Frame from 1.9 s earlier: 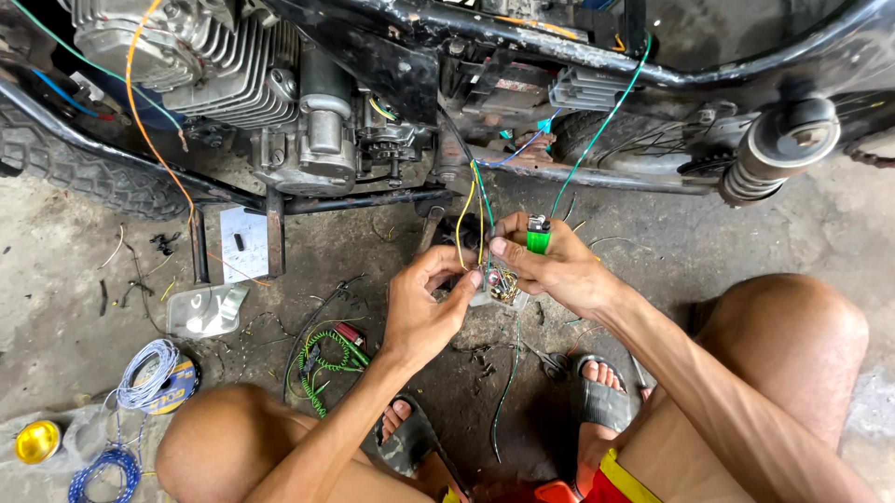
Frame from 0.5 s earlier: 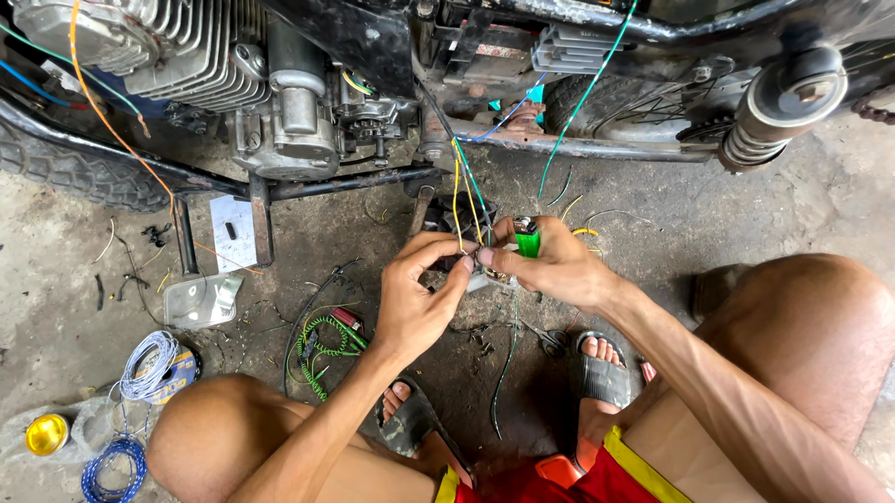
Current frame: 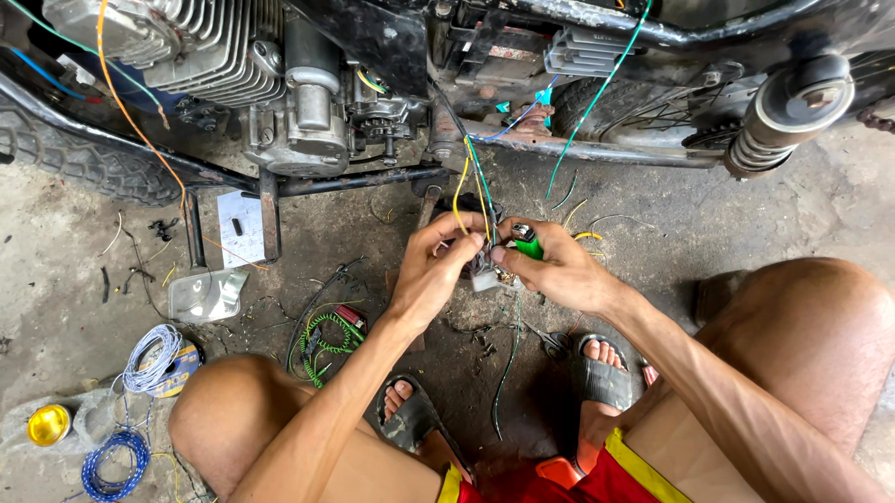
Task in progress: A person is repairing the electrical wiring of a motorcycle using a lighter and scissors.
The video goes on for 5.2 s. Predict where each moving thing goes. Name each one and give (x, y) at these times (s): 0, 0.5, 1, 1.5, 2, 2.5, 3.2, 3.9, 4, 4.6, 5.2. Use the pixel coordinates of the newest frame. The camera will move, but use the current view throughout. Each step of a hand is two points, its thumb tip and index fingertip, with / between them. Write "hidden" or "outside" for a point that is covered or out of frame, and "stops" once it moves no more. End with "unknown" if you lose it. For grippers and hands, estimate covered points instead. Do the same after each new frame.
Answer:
left hand: (479, 241)/(490, 223) (484, 223)/(491, 220) (466, 256)/(468, 247) (458, 253)/(461, 248) (451, 247)/(462, 247) (467, 255)/(463, 254) (458, 253)/(462, 252) (453, 245)/(459, 239) (455, 246)/(463, 240) (460, 249)/(462, 245) (446, 248)/(454, 235)
right hand: (498, 254)/(489, 256) (504, 248)/(497, 254) (477, 256)/(467, 248) (483, 249)/(475, 244) (479, 245)/(476, 249) (477, 243)/(476, 249) (476, 243)/(474, 246) (480, 245)/(475, 252) (478, 244)/(472, 246) (480, 246)/(471, 248) (489, 234)/(482, 241)

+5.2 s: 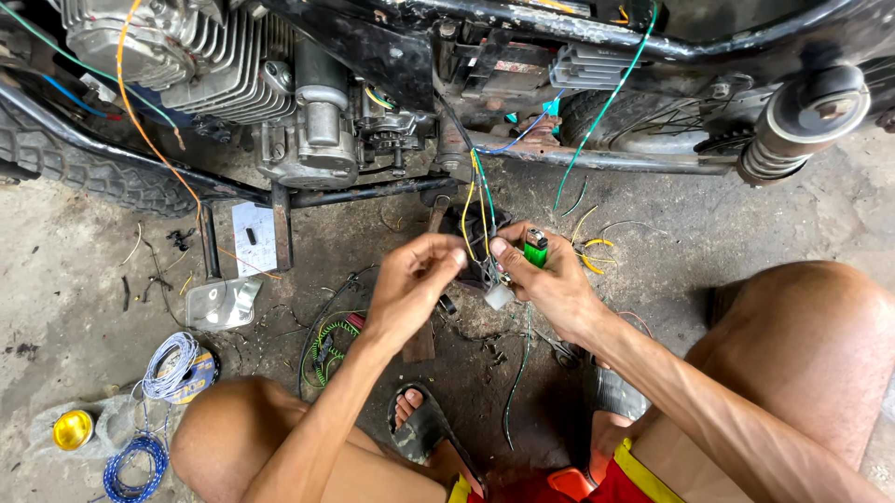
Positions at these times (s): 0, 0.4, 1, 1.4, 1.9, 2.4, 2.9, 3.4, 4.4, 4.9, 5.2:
green lighter: (536, 249) (538, 255) (542, 260) (541, 262) (538, 258) (540, 274) (536, 284) (532, 271) (517, 240) stops
left hand: (453, 260)/(460, 247) (482, 263)/(482, 254) (472, 262)/(484, 257) (471, 264)/(477, 263) (476, 259)/(485, 259) (498, 245)/(498, 246) (488, 249)/(492, 253) (472, 270)/(475, 257) (466, 275)/(473, 272) (469, 270)/(473, 266) (470, 268)/(470, 267)
right hand: (496, 246)/(489, 252) (497, 261)/(489, 257) (500, 267)/(491, 262) (500, 270)/(491, 263) (499, 268)/(495, 259) (500, 260)/(506, 257) (508, 258)/(508, 257) (489, 268)/(478, 254) (477, 256)/(474, 255) (466, 252)/(469, 248) (469, 255)/(470, 251)

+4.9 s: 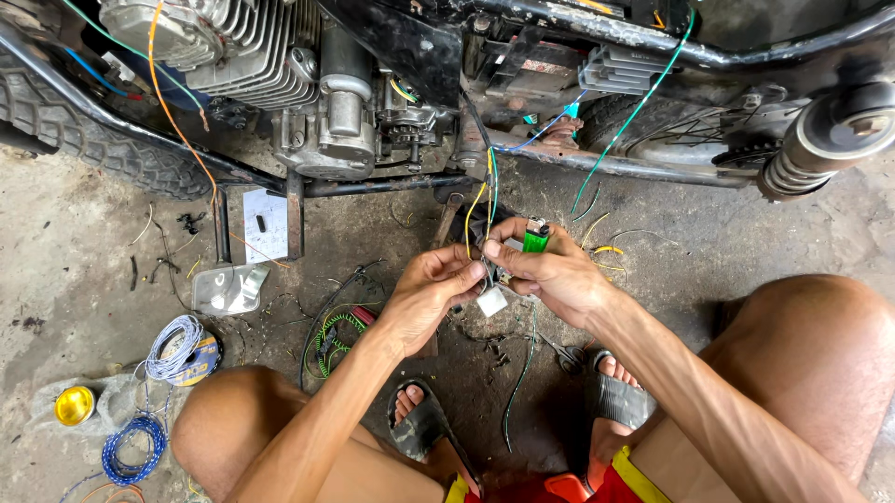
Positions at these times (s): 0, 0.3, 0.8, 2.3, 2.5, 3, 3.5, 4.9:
green lighter: (536, 238) (532, 237) (536, 234) (549, 227) (539, 217) (536, 227) (518, 235) (496, 290)
left hand: (485, 267)/(489, 264) (486, 266)/(486, 264) (482, 264)/(485, 259) (486, 274)/(487, 269) (486, 277)/(488, 266) (468, 281)/(471, 259) (458, 277)/(459, 259) (447, 274)/(449, 235)
right hand: (484, 249)/(487, 245) (486, 252)/(487, 249) (484, 245)/(489, 241) (498, 231)/(493, 230) (494, 224)/(490, 228) (489, 242)/(488, 239) (480, 253)/(474, 253) (498, 257)/(480, 300)

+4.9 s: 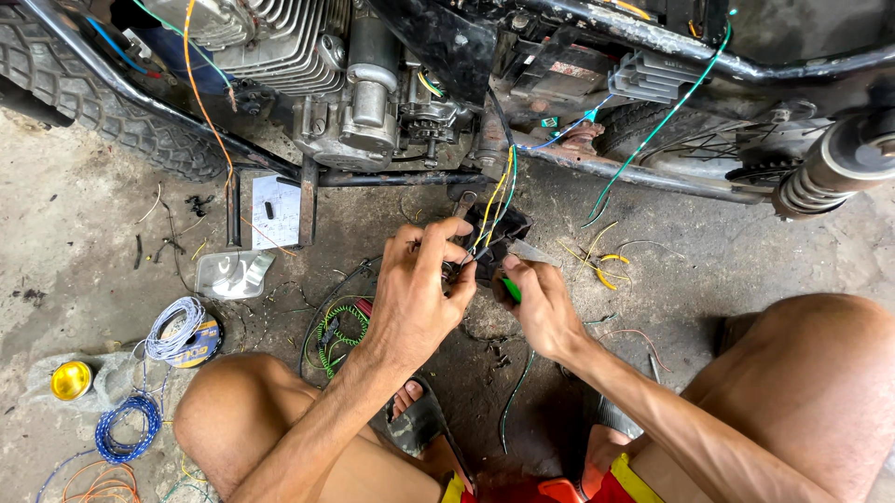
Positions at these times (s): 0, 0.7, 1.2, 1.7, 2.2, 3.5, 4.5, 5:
green lighter: (510, 288) (497, 275) (510, 260) (524, 243) (539, 224) (495, 264) (502, 274) (503, 277)
yellow and green wire bundle with white connector: (492, 215) (497, 214) (496, 215) (496, 216) (496, 208) (498, 212) (509, 208) (512, 206)
left hand: (464, 268)/(470, 229) (467, 271)/(471, 228) (467, 272)/(472, 229) (467, 274)/(471, 226) (463, 270)/(464, 215) (479, 273)/(466, 219) (464, 254)/(500, 222) (469, 260)/(504, 223)
right hand: (514, 255)/(493, 297) (507, 257)/(496, 292) (504, 258)/(500, 285) (503, 257)/(499, 285) (496, 224)/(498, 239) (501, 259)/(495, 281) (505, 247)/(487, 287) (506, 253)/(484, 291)

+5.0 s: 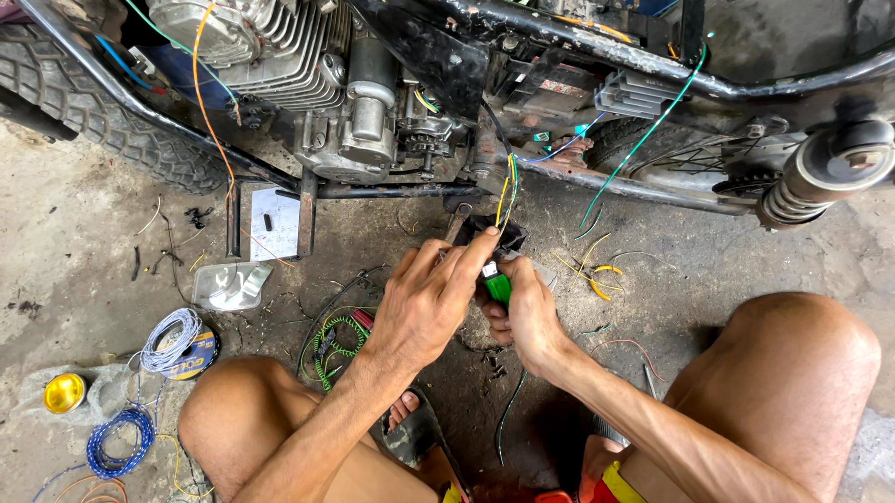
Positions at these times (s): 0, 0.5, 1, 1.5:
green lighter: (496, 284) (501, 281) (505, 276) (511, 260)
left hand: (463, 266)/(496, 229) (462, 261)/(492, 223) (468, 268)/(473, 212) (479, 259)/(462, 217)
right hand: (499, 260)/(478, 298) (504, 261)/(485, 297) (518, 251)/(496, 283) (529, 241)/(507, 276)

